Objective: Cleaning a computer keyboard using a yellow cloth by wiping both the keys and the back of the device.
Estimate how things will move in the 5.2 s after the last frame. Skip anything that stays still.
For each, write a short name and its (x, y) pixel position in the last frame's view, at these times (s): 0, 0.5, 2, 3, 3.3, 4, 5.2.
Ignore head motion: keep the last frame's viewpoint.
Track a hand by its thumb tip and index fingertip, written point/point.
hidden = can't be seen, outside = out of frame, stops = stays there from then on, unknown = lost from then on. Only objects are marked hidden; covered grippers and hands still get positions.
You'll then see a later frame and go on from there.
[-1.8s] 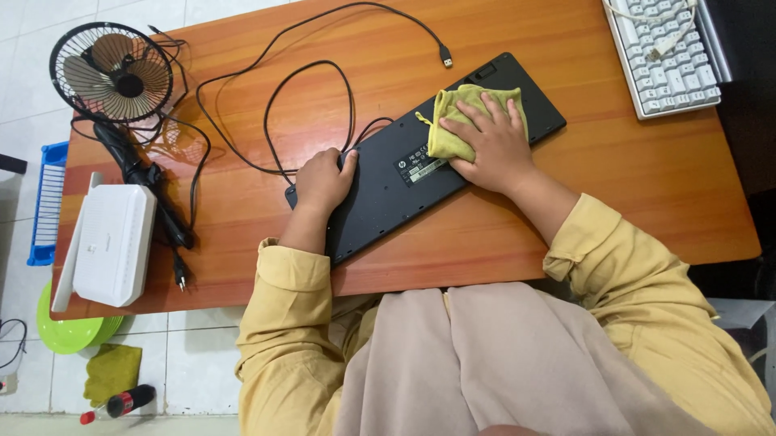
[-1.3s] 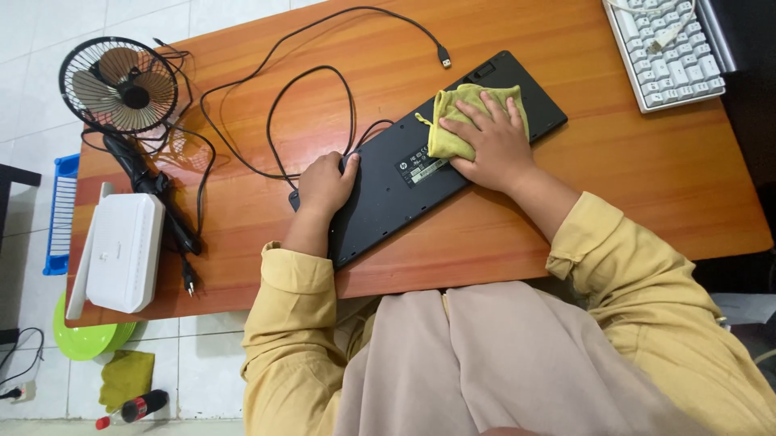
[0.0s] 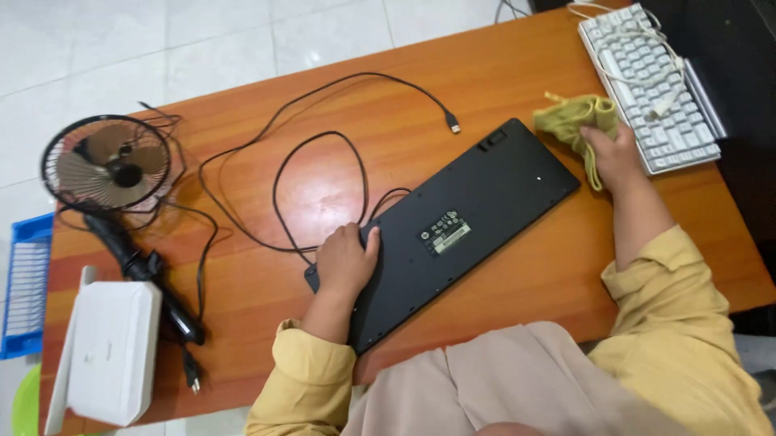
black keyboard: (441, 234) (433, 239) (451, 232) (459, 226) stops
yellow cloth: (580, 127) (575, 123) (540, 152) (525, 179) (549, 167) (481, 211) (580, 157)
left hand: (377, 233)/(357, 238) (374, 229)/(353, 238) (394, 222)/(370, 229) stops
right hand: (584, 133)/(580, 124) (590, 118)/(587, 105) (521, 182)/(530, 137) (507, 211)/(506, 170) (530, 193)/(526, 160) (475, 248)/(461, 214) (555, 191)/(575, 143)

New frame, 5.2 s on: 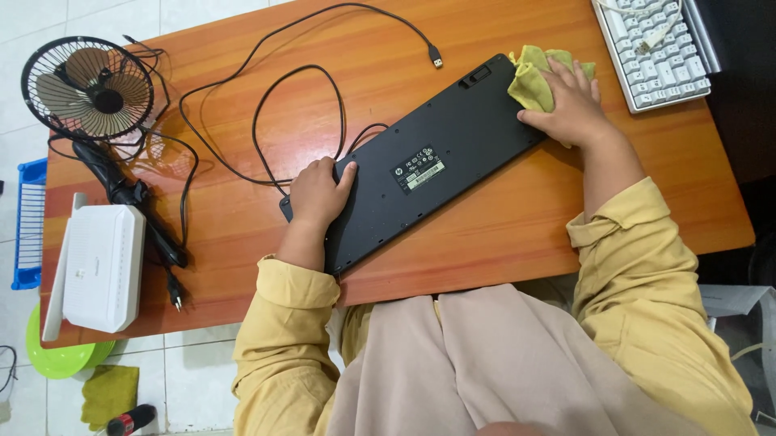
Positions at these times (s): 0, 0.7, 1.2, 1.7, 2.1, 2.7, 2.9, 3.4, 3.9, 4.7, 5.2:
yellow cloth: (546, 80) (542, 79) (542, 79) (542, 79) (542, 79) (540, 79) (538, 81) (513, 91) (416, 192) (463, 123) (466, 121)
right hand: (520, 120)/(542, 66) (527, 115)/(539, 70) (528, 113)/(540, 68) (527, 113)/(538, 69) (526, 113)/(537, 67) (522, 113)/(534, 66) (517, 113)/(531, 70) (499, 122)/(498, 81) (438, 227)/(398, 205) (459, 162)/(449, 123) (466, 161)/(453, 121)

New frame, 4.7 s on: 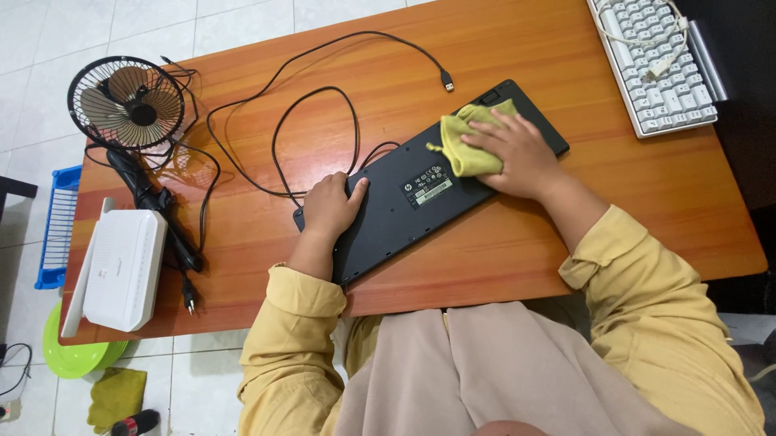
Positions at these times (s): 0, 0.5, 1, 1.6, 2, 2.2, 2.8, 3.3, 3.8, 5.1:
black keyboard: (430, 183) (430, 184) (431, 183) (426, 186) (430, 184) (430, 184) (428, 185) (428, 186) (427, 188) (449, 214)
yellow cloth: (475, 138) (478, 136) (478, 135) (521, 106) (565, 93) (549, 103) (550, 104) (553, 102) (536, 111) (450, 254)
left hand: (365, 180)/(344, 185) (364, 181)/(345, 186) (364, 180)/(345, 185) (364, 182)/(344, 187) (366, 181)/(346, 187) (366, 182)/(345, 188) (366, 183)/(345, 188) (365, 184)/(345, 190) (365, 184)/(344, 190) (387, 202)/(360, 194)
right hand: (471, 175)/(461, 138) (478, 175)/(465, 136) (478, 174)/(465, 136) (507, 143)/(511, 100) (549, 114)/(564, 79) (528, 136)/(532, 96) (527, 142)/(535, 94) (531, 126)/(541, 95) (537, 139)/(524, 108) (544, 138)/(541, 142)

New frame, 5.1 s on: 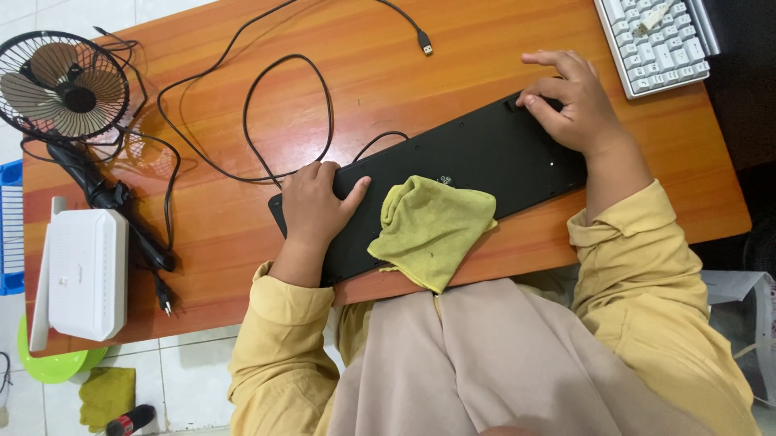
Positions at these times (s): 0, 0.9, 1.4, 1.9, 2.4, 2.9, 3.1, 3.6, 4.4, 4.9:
yellow cloth: (434, 230) (434, 230) (434, 230) (434, 230) (434, 230) (434, 230) (425, 236) (501, 138) (503, 140) (495, 140)
right hand: (528, 100)/(525, 104) (521, 99)/(522, 99) (512, 105)/(537, 74) (506, 111)/(527, 73) (555, 83)/(566, 58) (467, 174)/(470, 136) (427, 274)/(398, 239) (506, 144)/(512, 111) (493, 125)/(507, 124) (438, 173)/(457, 102)

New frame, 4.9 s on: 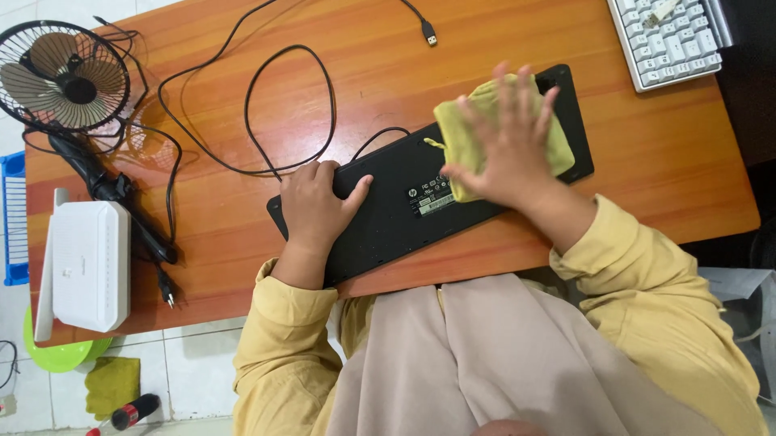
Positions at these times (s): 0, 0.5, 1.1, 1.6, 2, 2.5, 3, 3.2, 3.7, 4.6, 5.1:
yellow cloth: (500, 136) (473, 170) (528, 142) (527, 142) (535, 142) (539, 146) (507, 174) (517, 173) (539, 151) (544, 152) (528, 145)
right hand: (442, 168)/(462, 97) (440, 192)/(420, 152) (514, 125)/(537, 104) (509, 129)/(521, 109) (511, 128)/(523, 117) (508, 131)/(516, 118) (448, 183)/(436, 147) (471, 159)/(459, 134) (524, 123)/(530, 112) (517, 122)/(515, 116) (499, 158)/(517, 107)

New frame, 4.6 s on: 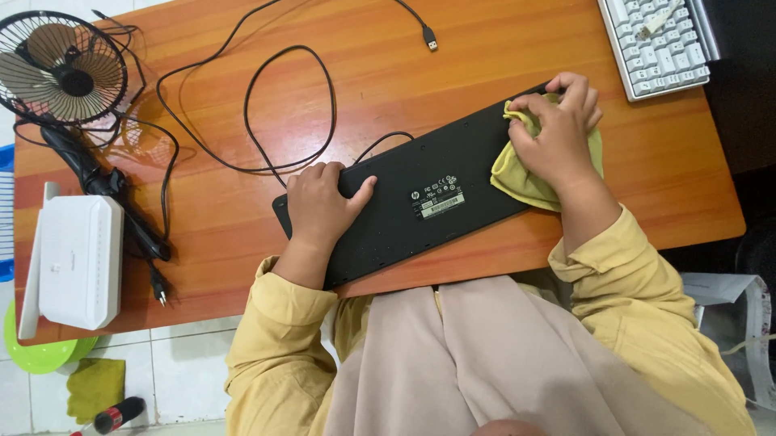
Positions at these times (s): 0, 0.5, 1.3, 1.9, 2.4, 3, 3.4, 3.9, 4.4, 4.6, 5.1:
yellow cloth: (543, 154) (528, 147) (447, 153) (512, 177) (569, 109) (572, 126) (513, 168) (444, 208) stops
left hand: (371, 181)/(340, 173) (372, 172)/(346, 171) (355, 159)/(349, 166) (355, 160)/(348, 168) (361, 164)/(347, 170) stops
right hand: (517, 124)/(515, 118) (498, 159)/(517, 110) (416, 185)/(411, 142) (503, 211)/(485, 187) (563, 109)/(553, 87) (566, 139)/(559, 118) (494, 199)/(476, 172) (467, 154)/(460, 132) (572, 68)/(549, 85) (541, 81)/(543, 88) (543, 81)/(534, 94)

